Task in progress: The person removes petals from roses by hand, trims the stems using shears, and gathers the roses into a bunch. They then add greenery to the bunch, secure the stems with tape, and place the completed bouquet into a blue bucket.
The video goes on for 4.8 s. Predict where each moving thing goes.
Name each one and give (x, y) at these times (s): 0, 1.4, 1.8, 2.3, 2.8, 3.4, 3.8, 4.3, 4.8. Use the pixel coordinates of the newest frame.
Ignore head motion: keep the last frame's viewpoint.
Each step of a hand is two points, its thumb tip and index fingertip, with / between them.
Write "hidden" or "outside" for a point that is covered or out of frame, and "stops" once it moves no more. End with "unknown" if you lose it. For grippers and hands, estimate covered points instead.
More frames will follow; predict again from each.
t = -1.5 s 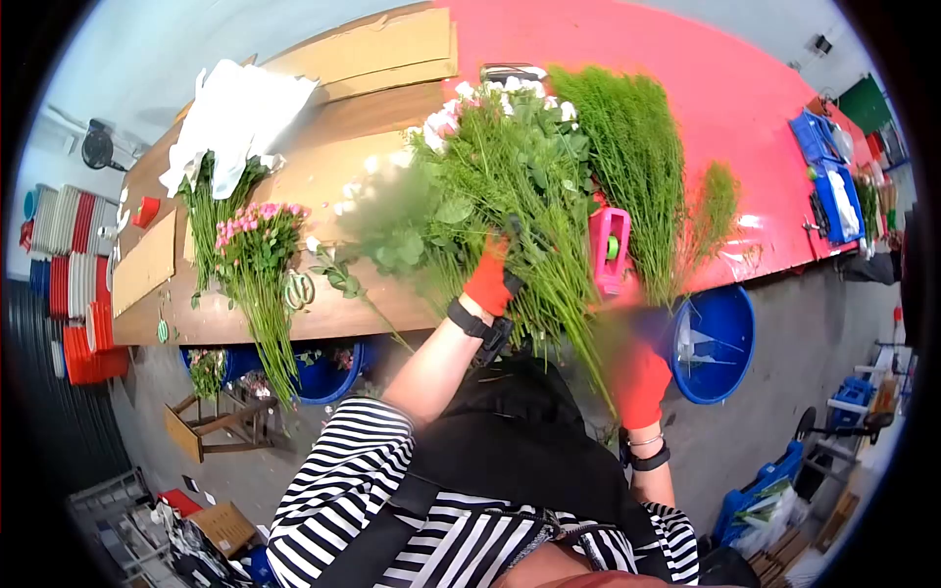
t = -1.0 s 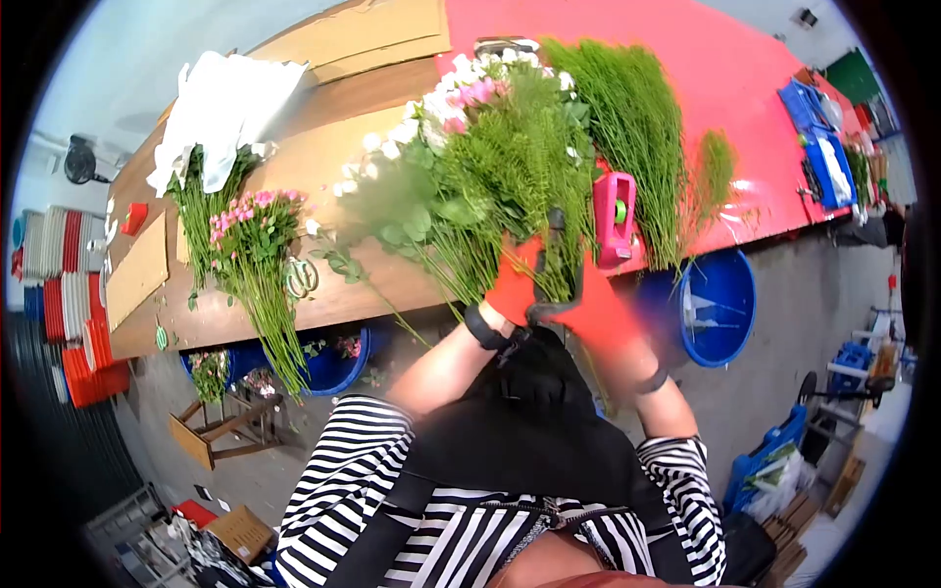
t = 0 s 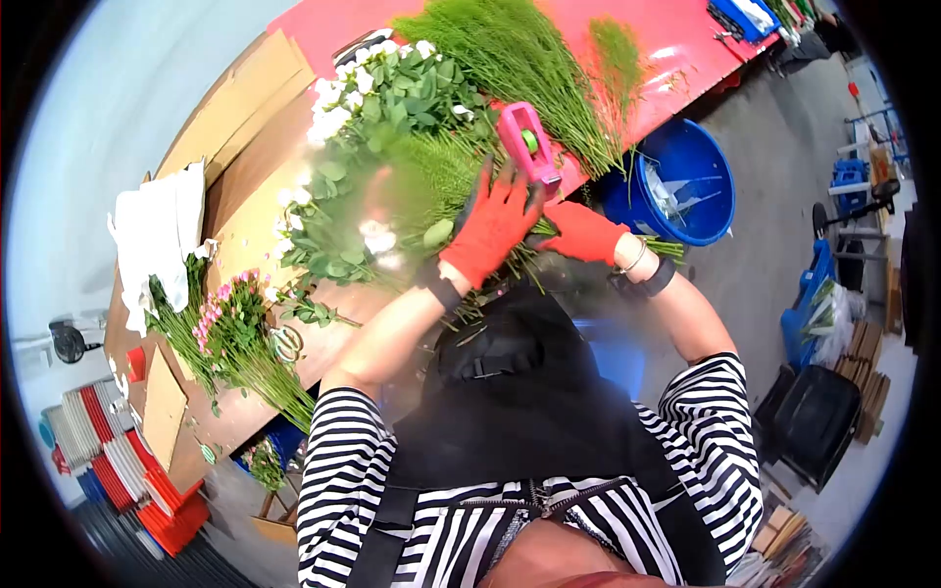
bouquet of white and pink roses with greenery: (463, 206) (518, 220) (541, 257) (522, 230) (530, 244) (523, 260) (536, 274) (522, 245) (526, 165)
left hand: (521, 211)/(539, 183) (571, 214)/(553, 186) (589, 262)/(576, 242) (560, 222)/(548, 202) (554, 243)/(553, 214) (564, 253)/(561, 237) (570, 286)/(577, 259) (543, 247)/(542, 217) (623, 194)/(627, 158)
right hand: (538, 242)/(540, 219) (575, 213)/(576, 197) (567, 203)/(560, 176) (573, 225)/(573, 206) (591, 233)/(581, 233) (620, 285)/(609, 242) (577, 249)/(571, 232) (576, 245)/(566, 248) (625, 245)/(631, 207)

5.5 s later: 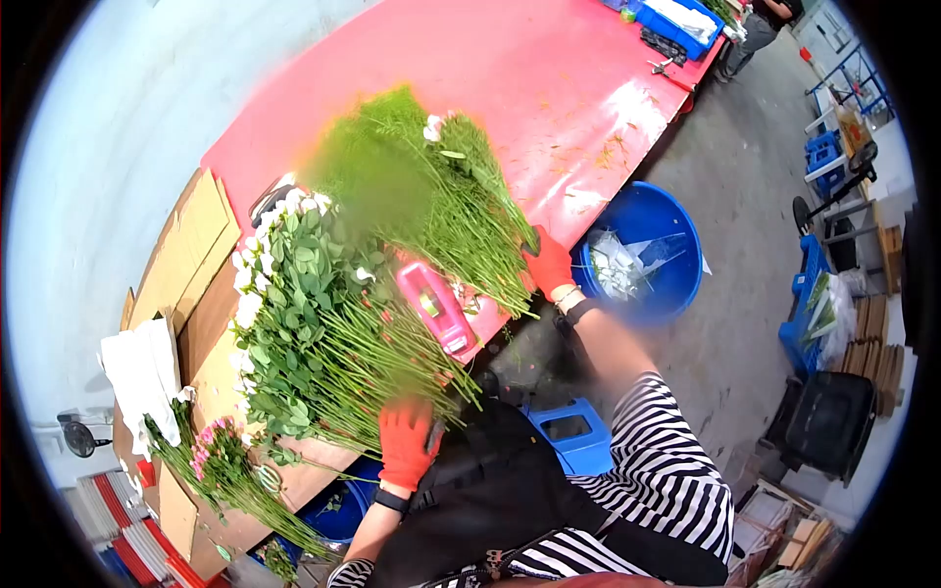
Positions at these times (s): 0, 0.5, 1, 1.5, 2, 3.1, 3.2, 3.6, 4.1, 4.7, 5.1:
bouquet of white and pink roses with greenery: (482, 176) (539, 90) (498, 137) (475, 152) stops
bouquet of white and pink roses with greenery: hidden hidden hidden hidden (273, 487) (277, 456) (278, 457) (279, 456) (279, 462) (280, 467) (277, 471)
left hand: (438, 430)/(430, 404) (434, 431)/(425, 408) (398, 450)/(382, 425) (287, 515)/(278, 511) (287, 489)/(295, 483) (304, 481)/(297, 471) (302, 484)/(296, 475) (306, 479)/(299, 467) (296, 472)/(297, 462) (294, 479)/(299, 474) (288, 478)/(294, 475)
right hand: (524, 248)/(535, 233) (557, 159)/(569, 147) (513, 186)/(520, 162) (354, 500)/(335, 487) (323, 519)/(312, 505) (318, 482)/(316, 471) (321, 482)/(322, 467) (313, 485)/(312, 470) (315, 493)/(311, 477) (297, 499)/(284, 485) (302, 480)/(299, 472)

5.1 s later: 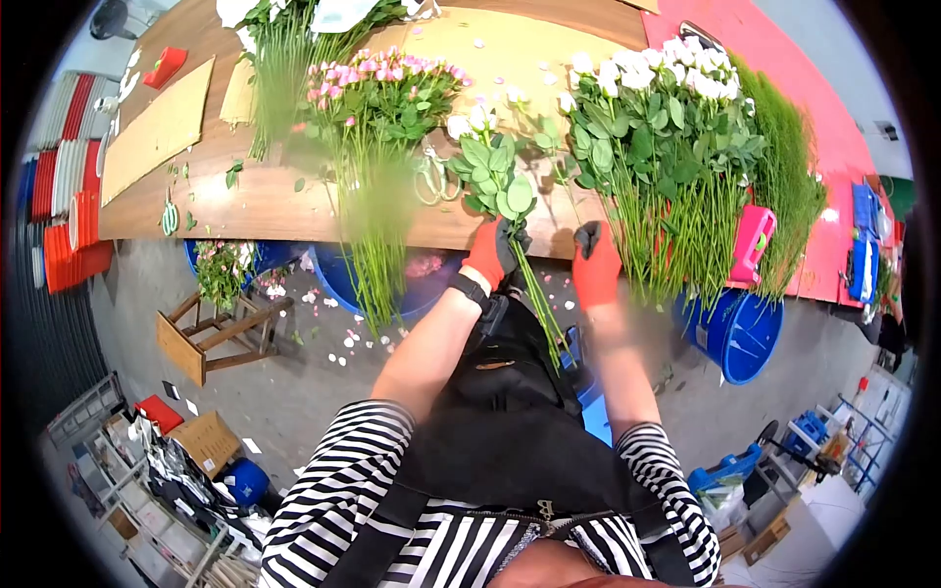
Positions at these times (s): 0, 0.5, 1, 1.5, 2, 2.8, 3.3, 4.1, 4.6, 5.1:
bouquet of white and pink roses with greenery: (497, 191) (483, 186) (294, 274) (280, 301) (336, 215) (404, 195) (435, 171) (448, 154) (451, 154) (469, 146)
left hand: (507, 211)/(520, 217) (509, 207)/(512, 201) (314, 279)/(322, 274) (295, 307)/(303, 300) (349, 224)/(360, 212) (433, 211)/(434, 202) (454, 210)/(468, 193) (477, 205)/(476, 185) (471, 194)/(471, 187) (489, 209)/(490, 183)
right hand: (578, 240)/(587, 229) (530, 284)/(540, 263) (375, 218)/(386, 200) (364, 189)/(382, 172) (422, 195)/(426, 173) (499, 231)/(502, 209) (487, 244)/(498, 228) (494, 234)/(502, 202) (500, 251)/(503, 220) (510, 244)/(524, 208)

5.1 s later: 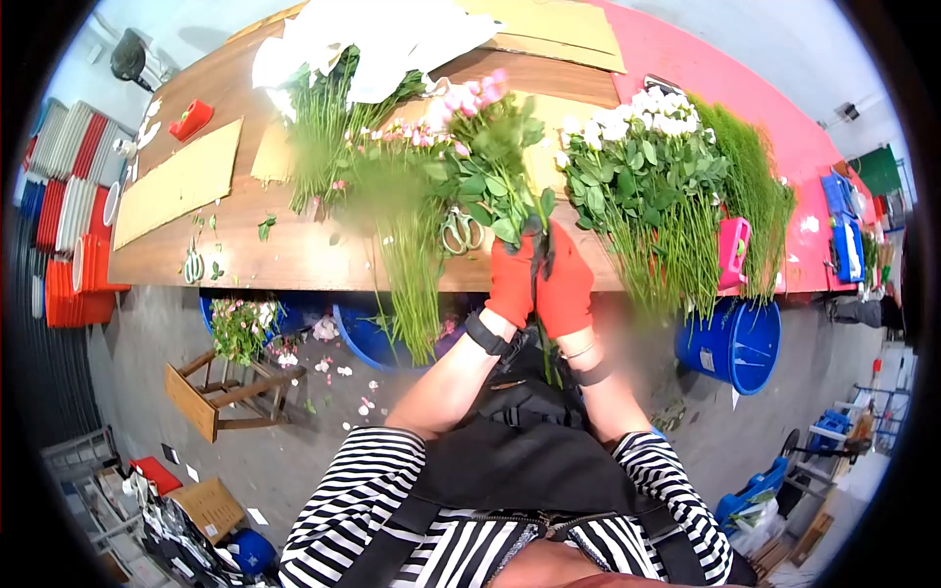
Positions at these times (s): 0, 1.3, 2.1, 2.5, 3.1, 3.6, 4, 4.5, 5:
bouquet of white and pink roses with greenery: (507, 184) (719, 216) (733, 212) (741, 222) (740, 194) (753, 210) (752, 212) (758, 247) (726, 300)
left hand: (525, 230)/(522, 214) (729, 215)/(725, 215) (746, 222)/(744, 230) (755, 235)/(752, 250) (754, 206)/(753, 207) (764, 239)/(764, 233) (762, 259)/(753, 239) (775, 290)/(791, 285) (735, 314)/(737, 311)
right hand: (545, 253)/(553, 224) (766, 248)/(771, 243) (815, 300)/(824, 281) (846, 282)/(844, 276) (766, 356)/(772, 341) (768, 298)/(791, 265) (757, 286)/(774, 265) (761, 309)/(770, 288) (763, 307)/(763, 291)

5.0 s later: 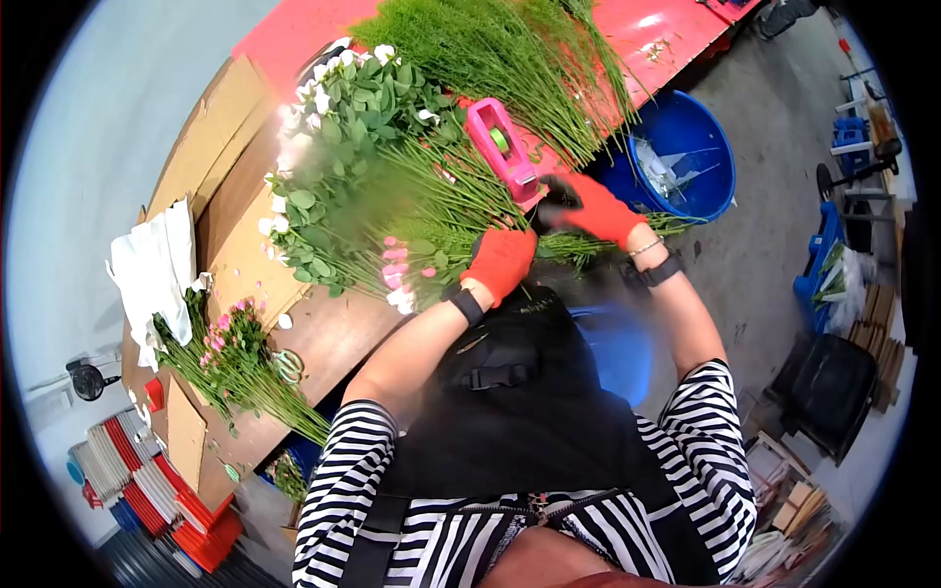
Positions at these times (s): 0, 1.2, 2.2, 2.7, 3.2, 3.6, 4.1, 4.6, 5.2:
bouquet of white and pink roses with greenery: (493, 253) (525, 253) (509, 246) (499, 289) (477, 264) (476, 233) outside (585, 20) (507, 71)
left hand: (524, 253)/(524, 247) (561, 260)/(555, 245) (534, 256)/(529, 234) (537, 298)/(532, 265) (494, 269)/(485, 240) (511, 238)/(509, 219) (512, 209)/(509, 169) (401, 308)/(379, 290) (330, 366)/(325, 359)
right hand: (550, 220)/(547, 186) (545, 206)/(549, 165) (558, 254)/(539, 230) (545, 272)/(536, 234) (519, 284)/(516, 267) (594, 246)/(582, 201) (645, 81)/(657, 74) (615, 77)/(622, 64) (353, 307)/(343, 281)

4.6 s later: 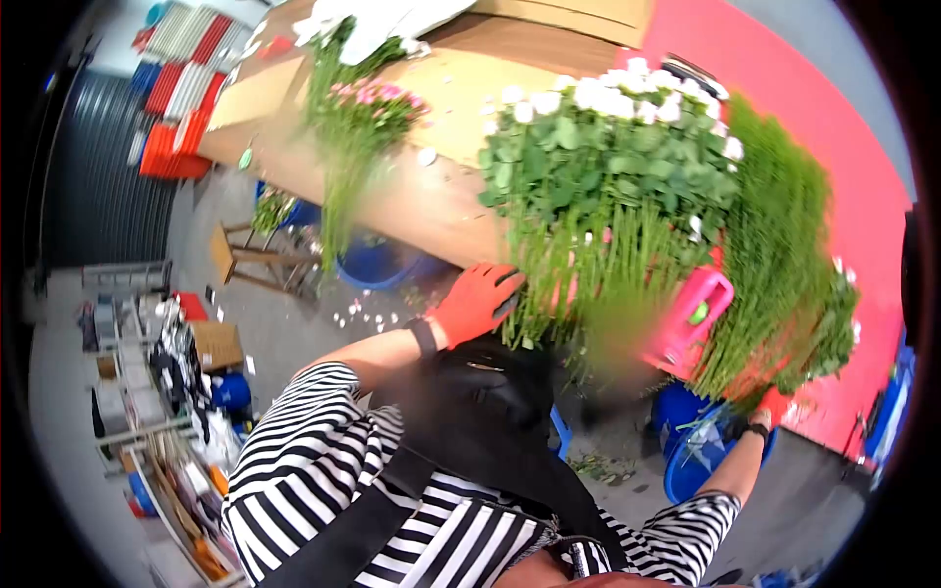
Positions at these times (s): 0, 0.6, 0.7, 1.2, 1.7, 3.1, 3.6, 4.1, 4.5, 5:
bouquet of white and pink roses with greenery: (820, 335) (765, 318) stops
bunch of white roses: hidden hidden (490, 177) (453, 184) (461, 192) (426, 192) (415, 198) (425, 195) (409, 200) (411, 198)
left hand: (512, 306)/(521, 277) (412, 240)/(416, 231) (401, 238)/(406, 230) (408, 222)/(417, 220) (412, 213)/(420, 212) (407, 199)/(418, 209) (400, 203)/(408, 203) (411, 203)/(421, 210) (401, 203)/(410, 201) (400, 200)/(412, 210)
right hand: (778, 382)/(791, 382) (484, 240)/(506, 220) (489, 236)/(509, 214) (419, 238)/(435, 231) (465, 252)/(480, 247) (393, 232)/(404, 220) (443, 252)/(450, 244) (395, 252)/(409, 244) (414, 239)/(423, 232) (395, 229)/(408, 219)

